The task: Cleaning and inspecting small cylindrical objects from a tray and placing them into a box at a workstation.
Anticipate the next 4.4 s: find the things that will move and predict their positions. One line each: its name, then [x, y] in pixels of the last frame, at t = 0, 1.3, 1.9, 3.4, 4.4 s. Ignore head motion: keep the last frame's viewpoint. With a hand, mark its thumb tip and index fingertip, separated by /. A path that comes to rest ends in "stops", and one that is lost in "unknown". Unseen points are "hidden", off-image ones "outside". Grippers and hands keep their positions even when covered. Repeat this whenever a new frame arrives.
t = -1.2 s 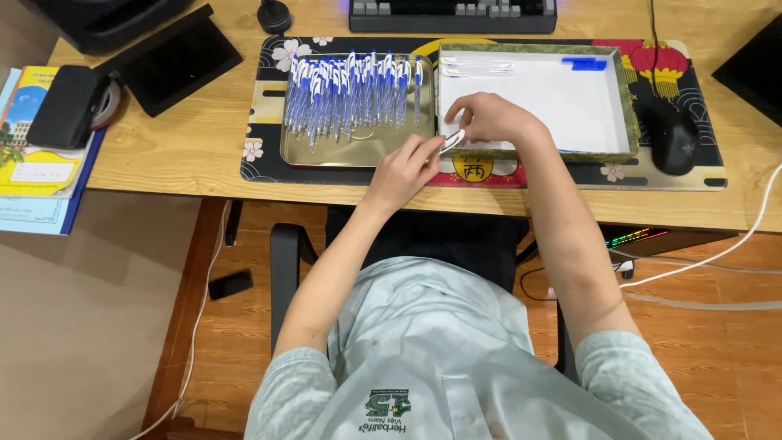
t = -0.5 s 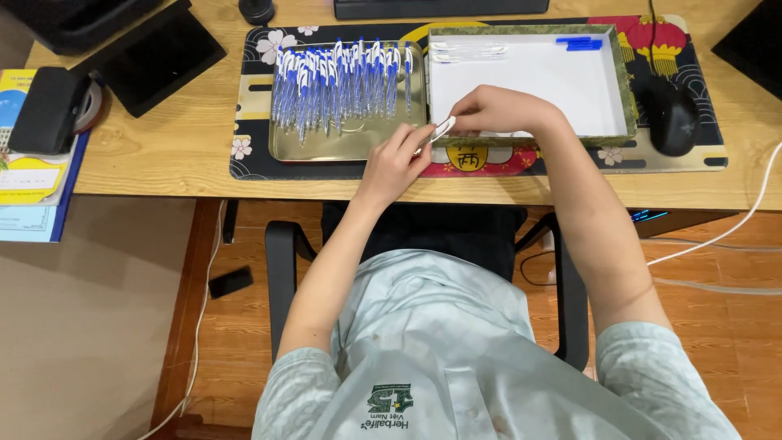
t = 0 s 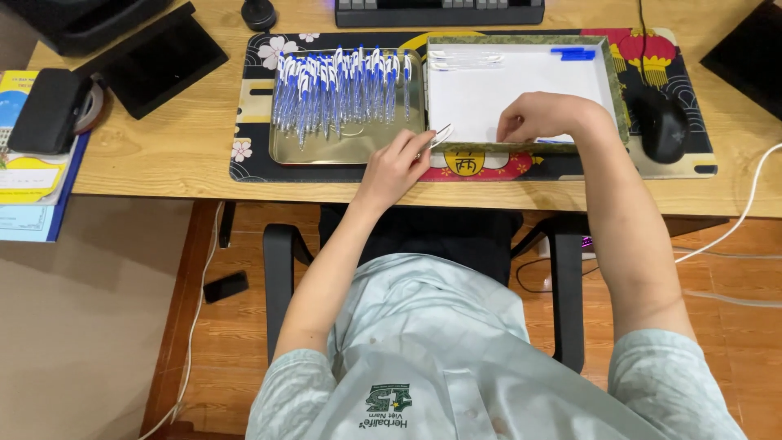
right hand: [508, 144]/[504, 144] [462, 126]/[457, 118] [458, 129]/[452, 120] [659, 96]/[663, 92] [579, 139]/[573, 150]

